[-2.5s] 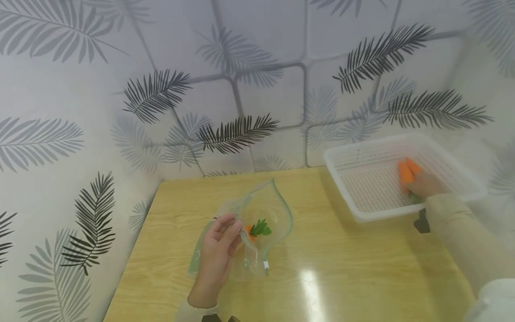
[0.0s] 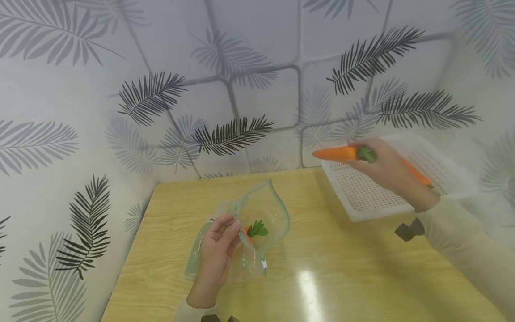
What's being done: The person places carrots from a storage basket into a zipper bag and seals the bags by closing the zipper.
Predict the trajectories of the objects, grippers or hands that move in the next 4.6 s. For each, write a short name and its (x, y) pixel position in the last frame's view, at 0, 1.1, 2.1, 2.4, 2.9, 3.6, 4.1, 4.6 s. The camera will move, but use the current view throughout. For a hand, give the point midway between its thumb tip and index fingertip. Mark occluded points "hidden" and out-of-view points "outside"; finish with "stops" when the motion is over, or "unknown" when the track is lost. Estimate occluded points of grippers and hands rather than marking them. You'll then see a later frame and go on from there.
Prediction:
plump orange carrot with green leaves: (344, 154) (306, 188) (274, 199) (267, 202) (265, 203) (258, 225) (246, 223) (246, 223)
right hand: (341, 154) (312, 184) (280, 195) (272, 199) (269, 199) (266, 203) (286, 194) (323, 174)

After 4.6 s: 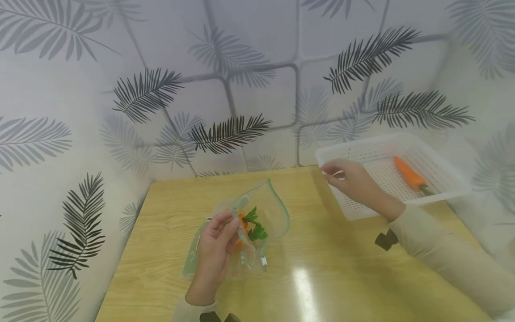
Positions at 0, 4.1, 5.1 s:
long orange carrot with dark green leaves: (411, 175) (406, 163) (381, 147)
right hand: (319, 172) (396, 166) (378, 148)

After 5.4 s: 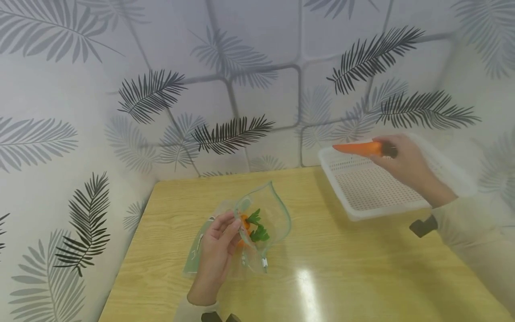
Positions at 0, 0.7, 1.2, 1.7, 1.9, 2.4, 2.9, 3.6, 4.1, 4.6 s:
long orange carrot with dark green leaves: (365, 149) (333, 166) (313, 191) (296, 214) (293, 221) (289, 215) (277, 204) (264, 203) (264, 219) (265, 225)
right hand: (364, 150) (337, 165) (320, 188) (302, 207) (299, 213) (294, 210) (284, 199) (270, 197) (268, 199) (282, 184)

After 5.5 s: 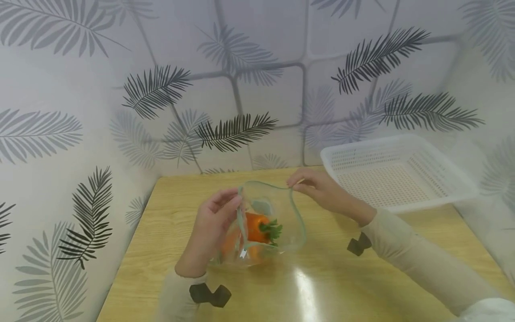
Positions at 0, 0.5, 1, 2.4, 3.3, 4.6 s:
clear zipper bag with green print: (257, 225) (261, 213) (271, 208) (276, 206) (277, 207) (279, 215)
long orange carrot with dark green leaves: (257, 226) (268, 233) (291, 230) (291, 232) (292, 232) (291, 236)
left hand: (243, 193) (237, 183) (224, 203) (222, 179) (229, 185) (246, 191)
right hand: (290, 184) (308, 165) (318, 157) (343, 154) (316, 151) (246, 186)

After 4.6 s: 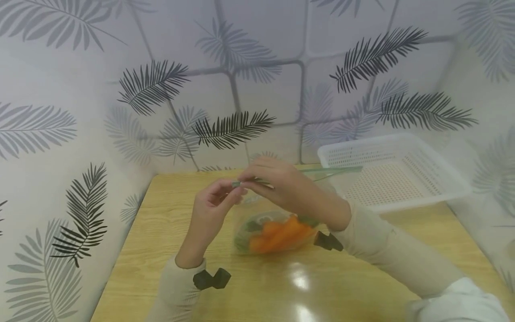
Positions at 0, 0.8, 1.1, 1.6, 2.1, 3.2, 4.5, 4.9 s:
clear zipper bag with green print: (278, 213) (276, 210) (274, 207) (272, 206) (273, 204) (269, 198) (273, 159) (274, 186)
long orange carrot with dark green leaves: (290, 233) (291, 233) (290, 231) (288, 230) (289, 228) (284, 224) (280, 168) hidden
left hand: (244, 188) (236, 185) (228, 183) (219, 180) (218, 179) (216, 166) (234, 144) (240, 199)
right hand: (245, 183) (269, 177) (293, 171) (324, 165) (334, 163) (325, 158) (315, 144) (311, 196)

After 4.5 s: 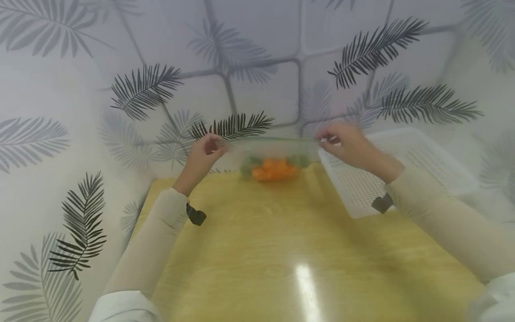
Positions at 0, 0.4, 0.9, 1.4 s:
clear zipper bag with green print: (272, 161) (273, 188) (274, 201) (273, 195)
left hand: (231, 146) (240, 203) (256, 233) (260, 227)
right hand: (314, 144) (313, 198) (305, 229) (305, 217)

